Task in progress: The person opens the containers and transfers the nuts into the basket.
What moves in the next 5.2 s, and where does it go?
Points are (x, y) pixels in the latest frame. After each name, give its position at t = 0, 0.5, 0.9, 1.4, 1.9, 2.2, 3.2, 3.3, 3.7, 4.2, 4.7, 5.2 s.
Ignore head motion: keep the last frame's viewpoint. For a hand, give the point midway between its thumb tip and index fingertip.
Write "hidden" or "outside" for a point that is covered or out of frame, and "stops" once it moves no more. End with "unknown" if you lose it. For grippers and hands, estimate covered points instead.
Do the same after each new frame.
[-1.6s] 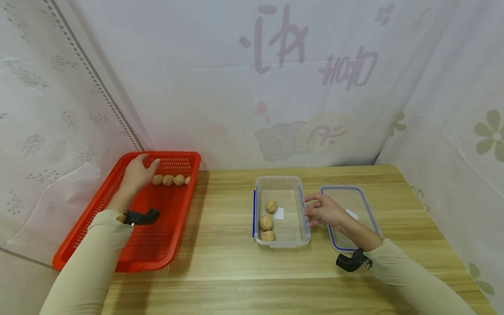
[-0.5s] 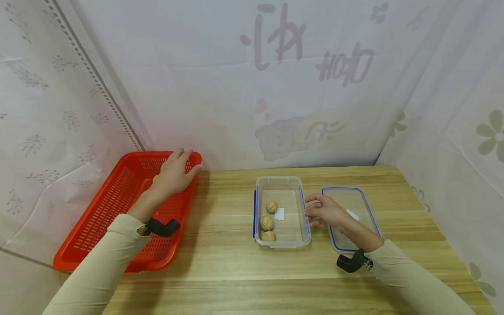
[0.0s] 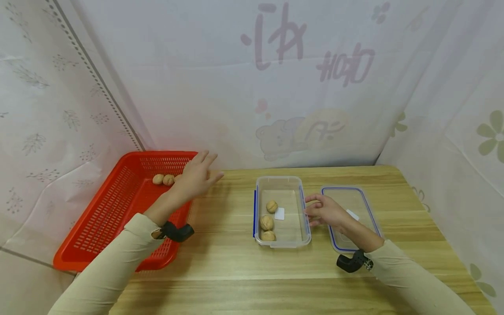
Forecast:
walnut: (272, 207) (272, 207) (272, 207) (272, 207) (272, 207) (272, 207) (274, 205) (275, 203) (279, 192) (275, 180) (255, 164) (231, 162)
left hand: (212, 164) (239, 171) (259, 182) (270, 188) (275, 195) (271, 199) (270, 204) (271, 201) (276, 194) (273, 181) (252, 164) (226, 161)

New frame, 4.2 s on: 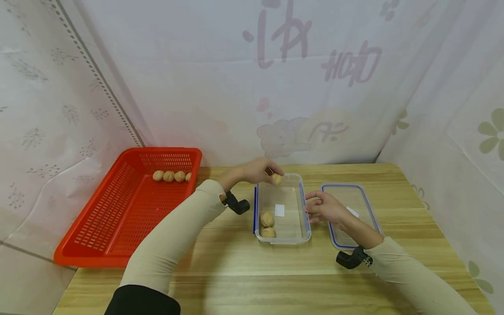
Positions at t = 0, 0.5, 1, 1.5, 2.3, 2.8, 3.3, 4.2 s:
walnut: (276, 179) (256, 162) (231, 159) (209, 159) (182, 165) (179, 176) (184, 185) (185, 185)
left hand: (273, 179) (252, 162) (227, 159) (205, 159) (175, 165) (174, 176) (178, 184) (181, 185)

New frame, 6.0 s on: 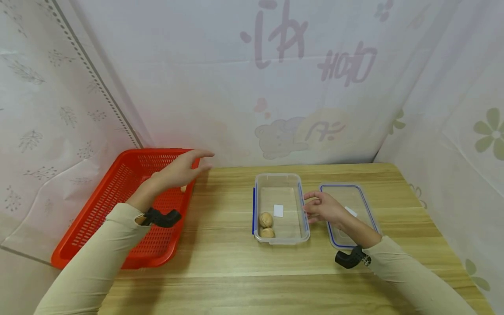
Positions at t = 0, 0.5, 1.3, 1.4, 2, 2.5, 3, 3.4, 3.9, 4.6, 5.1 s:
walnut: (266, 220) (266, 220) (266, 220) (266, 220) (266, 220) (266, 220) (267, 220) (271, 216) (275, 202) (256, 185) (231, 175)
left hand: (206, 161) (234, 174) (269, 203) (271, 207) (266, 221) (261, 223) (262, 222) (268, 217) (272, 203) (252, 186) (227, 176)

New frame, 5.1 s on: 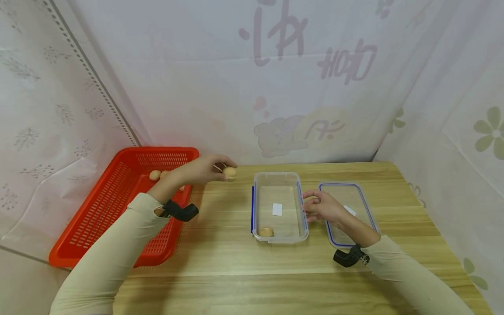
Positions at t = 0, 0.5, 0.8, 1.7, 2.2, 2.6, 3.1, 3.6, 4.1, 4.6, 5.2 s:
walnut: (229, 173) (201, 167) (187, 170) (169, 181) (173, 184) stops
left hand: (225, 174) (197, 169) (181, 171) (162, 183) (165, 185) (166, 184) (161, 167) (185, 158) (215, 163) (250, 183) (274, 208)

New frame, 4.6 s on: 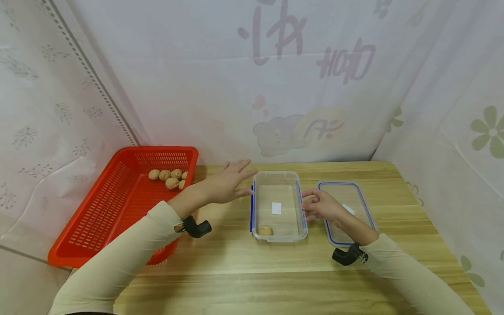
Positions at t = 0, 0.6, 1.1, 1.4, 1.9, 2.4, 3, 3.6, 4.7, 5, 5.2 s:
walnut: (265, 231) (265, 231) (265, 231) (265, 231) (267, 231) (267, 231) (270, 219) (261, 197) (204, 170) (181, 168) (172, 168)
left hand: (250, 182) (274, 207) (273, 226) (266, 231) (262, 235) (261, 232) (268, 220) (257, 200) (200, 171) (177, 168) (167, 167)

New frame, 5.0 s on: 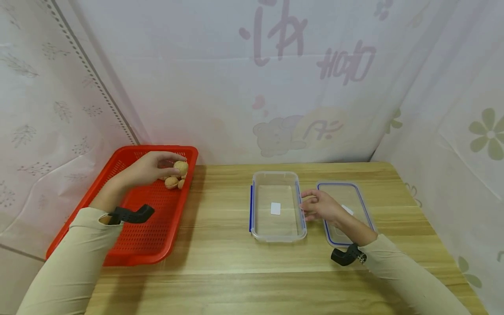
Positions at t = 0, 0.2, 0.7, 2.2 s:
walnut: (180, 167) (172, 168) (163, 172) hidden
left hand: (176, 168) (166, 167) (156, 170) unknown

